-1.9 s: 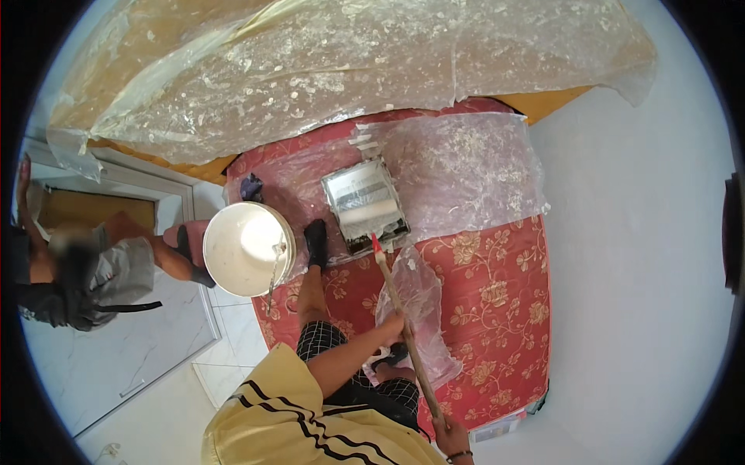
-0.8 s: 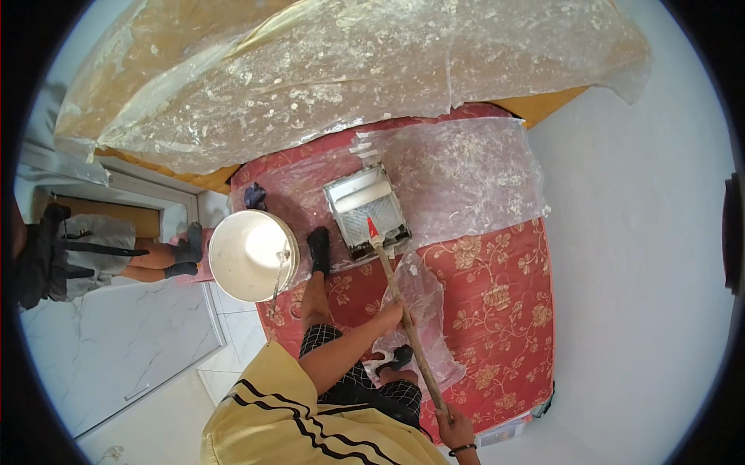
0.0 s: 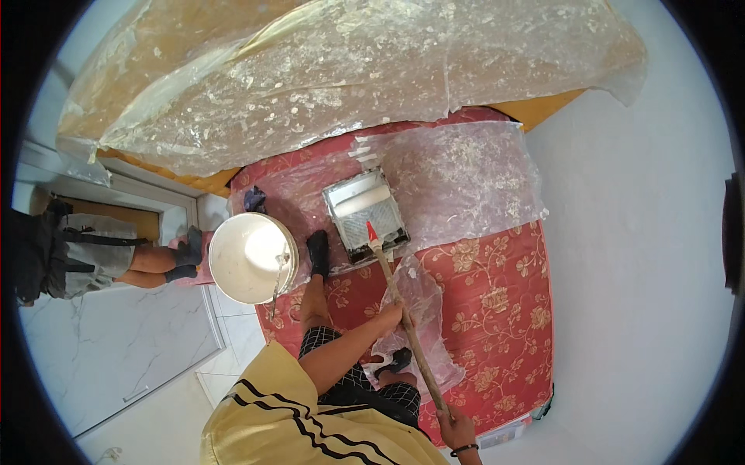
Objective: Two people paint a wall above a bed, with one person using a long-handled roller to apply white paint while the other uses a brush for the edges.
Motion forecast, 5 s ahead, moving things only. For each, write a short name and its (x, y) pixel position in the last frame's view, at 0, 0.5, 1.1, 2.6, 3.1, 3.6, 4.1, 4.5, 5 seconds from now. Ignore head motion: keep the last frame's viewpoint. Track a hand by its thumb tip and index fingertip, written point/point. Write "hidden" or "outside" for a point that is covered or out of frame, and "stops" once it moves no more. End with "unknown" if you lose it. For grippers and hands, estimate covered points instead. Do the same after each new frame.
paint roller on a long wooden pole: (398, 302) (401, 317) (407, 323) (410, 320) (404, 311) (437, 342) (365, 2) outside hidden
left hand: (401, 300)/(409, 314) (402, 317)/(412, 328) (412, 327)/(422, 340) (413, 323)/(424, 336) (410, 293)/(417, 304) (460, 349)/(465, 360) (409, 17)/(432, 31) outside unknown
right hand: (440, 413)/(443, 411) (435, 423)/(441, 419) (453, 441)/(458, 431) (455, 436)/(460, 431) (442, 385)/(443, 382) (471, 392)/(467, 383) (444, 353)/(447, 335) (404, 272)/(410, 261) (366, 219)/(374, 220)

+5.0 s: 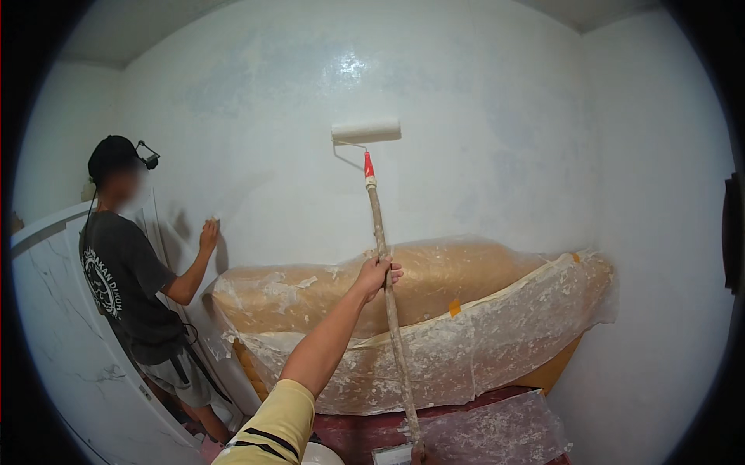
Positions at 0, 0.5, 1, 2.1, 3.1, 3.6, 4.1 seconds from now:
paint roller on a long wooden pole: (385, 270) (379, 247) (376, 239) (356, 123) (404, 245) (451, 284) (440, 231)
left hand: (390, 256)/(393, 261) (381, 277)/(381, 275) (393, 340)/(393, 331) (369, 149)/(374, 155) (436, 346)/(435, 337) (505, 397)/(502, 389) (505, 337)/(500, 332)
right hand: (416, 444)/(419, 448) (406, 421)/(407, 430) (394, 374)/(396, 389) (367, 188)/(369, 225) (438, 382)/(440, 393) (509, 428)/(512, 433) (515, 374)/(520, 385)

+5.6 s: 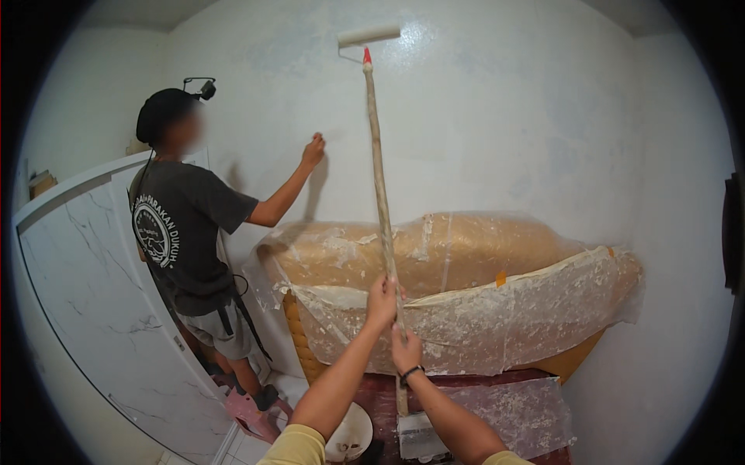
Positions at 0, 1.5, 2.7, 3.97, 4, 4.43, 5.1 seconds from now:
paint roller on a long wooden pole: (383, 209) (362, 162) (384, 249) (409, 226) (416, 230) (506, 334) (534, 410)
left hand: (394, 277)/(398, 280) (378, 202)/(383, 201) (409, 320)/(415, 318) (404, 228)/(423, 223) (410, 221)/(430, 215) (516, 276)/(528, 276) (542, 327)/(548, 339)
right hand: (395, 325)/(396, 336) (392, 257)/(394, 272) (421, 373)/(428, 373) (457, 428)/(462, 427) (463, 438)/(469, 437) outside outside

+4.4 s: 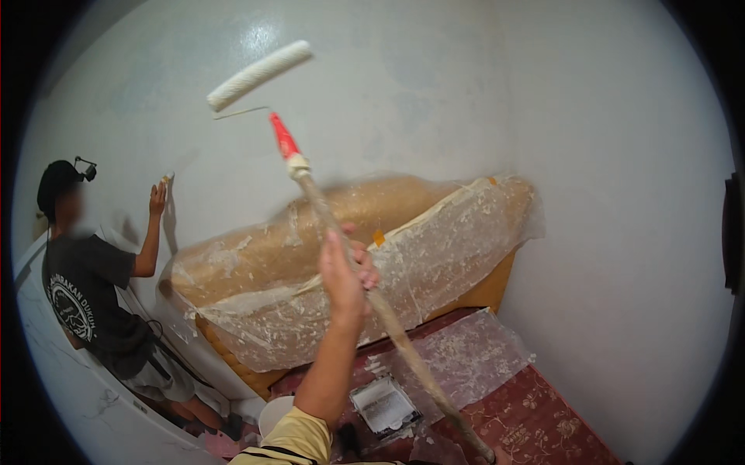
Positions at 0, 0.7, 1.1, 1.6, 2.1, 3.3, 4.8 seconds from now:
paint roller on a long wooden pole: (367, 288) (443, 349) (446, 421) (432, 462) (428, 453) (421, 446) (436, 463)
left hand: (333, 235)/(351, 231) (411, 271)/(425, 280) (425, 364)/(424, 372) (413, 438)/(418, 443) (420, 443)/(416, 442) (426, 443)/(423, 444) outside
right hand: (479, 454)/(488, 450) outside outside outside outside outside outside

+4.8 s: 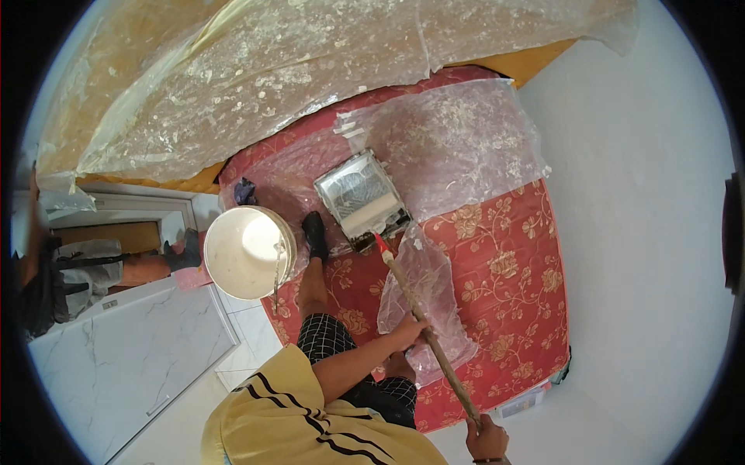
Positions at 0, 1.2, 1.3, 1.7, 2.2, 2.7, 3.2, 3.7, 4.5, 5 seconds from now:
paint roller on a long wooden pole: (424, 324) (424, 313) (430, 323) (413, 303) (426, 326) (419, 314) (413, 306) (421, 324) (419, 320) (470, 360)
left hand: (429, 321)/(424, 318) (433, 316)/(427, 310) (437, 325)/(430, 319) (417, 298)/(412, 294) (431, 325)/(426, 319) (427, 314)/(422, 311) (419, 306)/(417, 305) (427, 321)/(423, 320) (420, 308)/(416, 307) (477, 359)/(469, 348)
right hand: (473, 424)/(482, 424) (484, 422)/(493, 422) (487, 428)/(496, 427) (464, 403)/(475, 405) (476, 426)/(487, 426) (476, 424)/(486, 424) (464, 410)/(475, 411) (466, 425)/(477, 424) (462, 408)/(471, 409) (504, 430)/(509, 426)

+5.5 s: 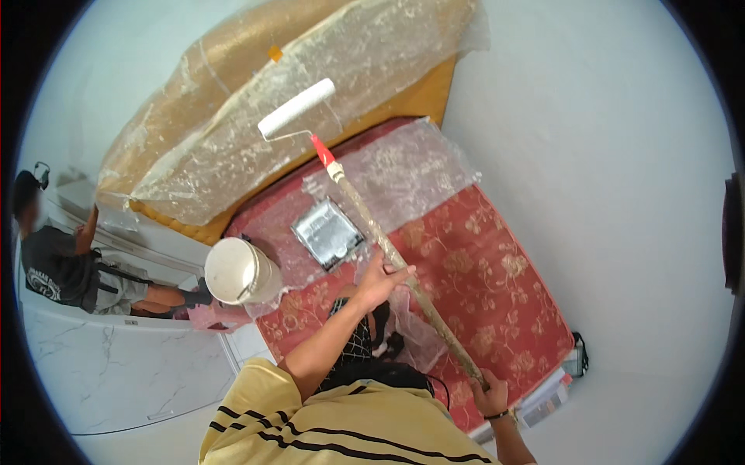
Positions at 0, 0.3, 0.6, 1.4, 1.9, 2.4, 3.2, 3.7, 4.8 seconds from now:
paint roller on a long wooden pole: (393, 256) (372, 207) (373, 115) (351, 53) (330, 61) (317, 53) (317, 69) (312, 49) outside
left hand: (410, 273)/(400, 261) (406, 251)/(398, 236) (401, 154)/(392, 140) (364, 60)/(358, 59) (342, 67)/(336, 67) (330, 59)/(326, 57) (327, 71)/(323, 70) (322, 52)/(318, 49) (362, 113)/(362, 111)
right hand: (472, 383)/(477, 377) (458, 369)/(462, 358) (471, 325)/(472, 316) (428, 196)/(433, 204) (406, 191)/(409, 196) (389, 184)/(394, 181) (384, 204)/(389, 207) (379, 190)/(386, 185) (379, 68)/(386, 78)

